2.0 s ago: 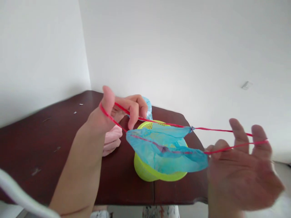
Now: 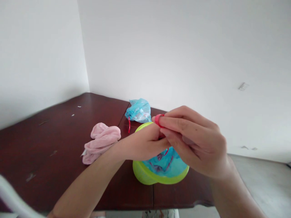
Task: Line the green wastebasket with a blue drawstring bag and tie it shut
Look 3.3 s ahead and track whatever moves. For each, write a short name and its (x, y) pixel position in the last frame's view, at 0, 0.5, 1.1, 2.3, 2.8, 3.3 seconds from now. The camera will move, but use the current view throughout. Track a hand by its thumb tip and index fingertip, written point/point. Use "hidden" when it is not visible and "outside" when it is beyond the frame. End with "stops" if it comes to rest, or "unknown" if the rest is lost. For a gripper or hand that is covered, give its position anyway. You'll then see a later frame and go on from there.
blue plastic bag with red drawstring: (165, 163) (162, 158) (168, 148) (184, 147) (178, 147) (171, 144)
left hand: (184, 140)/(167, 153) (178, 122)/(163, 144) (168, 109)/(169, 116) (186, 135)/(194, 128) unknown
right hand: (167, 132)/(152, 127) (172, 127)/(168, 134) (179, 140)/(180, 138) (175, 138)/(170, 125) (202, 111)/(196, 127) (205, 114)/(205, 120)

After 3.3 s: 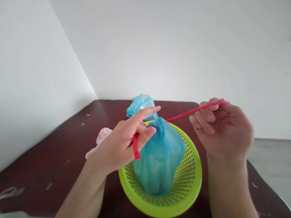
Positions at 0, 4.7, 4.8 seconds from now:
blue plastic bag with red drawstring: (159, 159) (165, 113) (165, 113)

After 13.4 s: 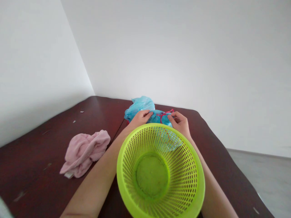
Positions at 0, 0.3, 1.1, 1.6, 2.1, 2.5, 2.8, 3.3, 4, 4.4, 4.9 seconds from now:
blue plastic bag with red drawstring: (161, 121) (161, 121) (165, 123) (164, 122) (165, 123) (164, 123) (165, 123) (168, 125) stops
left hand: (156, 113)/(149, 119) (153, 112)/(150, 117) (160, 118)/(159, 117) (160, 118)/(158, 117) (161, 120)/(159, 120) (160, 119)/(157, 120) (160, 117)/(158, 118) (161, 120)/(160, 121) (160, 120)/(157, 121) (160, 119)/(158, 120) (161, 122)/(159, 121)
right hand: (167, 116)/(169, 119) (169, 114)/(171, 117) (159, 122)/(162, 116) (166, 116)/(169, 116) (159, 122)/(161, 118) (163, 118)/(165, 120) (165, 117)/(167, 116) (159, 122)/(160, 115) (162, 120)/(164, 121) (162, 120)/(165, 113) (161, 120)/(165, 114)

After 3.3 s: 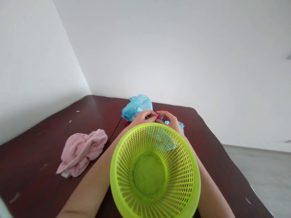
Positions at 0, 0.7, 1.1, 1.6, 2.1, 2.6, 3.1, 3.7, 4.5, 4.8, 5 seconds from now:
blue plastic bag with red drawstring: (165, 122) (162, 122) (162, 122) (164, 122) (164, 123) (164, 123) (160, 122) (160, 122) (157, 122) (159, 121) (160, 119)
left hand: (158, 117)/(157, 119) (157, 118)/(154, 119) (157, 117)/(155, 118) (158, 119)/(155, 119) (159, 120)/(157, 119) (158, 119)/(154, 118) (149, 117)/(149, 117) (154, 114)/(152, 107) (148, 107)/(144, 110) (136, 103)/(136, 106) (133, 103)/(132, 103)
right hand: (156, 120)/(157, 113) (159, 118)/(161, 118) (159, 118)/(161, 111) (158, 118)/(161, 112) (157, 119)/(160, 117) (155, 120)/(156, 116) (158, 118)/(161, 121) (163, 113)/(165, 115) (161, 116)/(161, 117) (167, 112)/(169, 117) (180, 106)/(179, 114)

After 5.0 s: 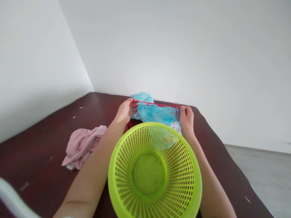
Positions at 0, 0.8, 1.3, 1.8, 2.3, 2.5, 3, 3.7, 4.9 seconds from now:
blue plastic bag with red drawstring: (161, 117) (160, 120) (160, 118) (155, 120) (159, 118) (164, 117) (164, 118) (165, 120) (162, 120)
left hand: (135, 101)/(134, 101) (155, 114)/(152, 114) (136, 95)/(133, 96) (140, 96)/(137, 95) (134, 91)/(132, 91) (134, 91)/(130, 91) (148, 110)/(147, 106) (159, 119)/(161, 110) (157, 113)/(160, 107)
right hand: (182, 104)/(181, 112) (166, 114)/(169, 105) (178, 113)/(179, 109) (159, 119)/(161, 114) (170, 111)/(171, 113) (185, 105)/(184, 106) (180, 107)/(183, 102) (166, 111)/(171, 101) (159, 114)/(163, 115)

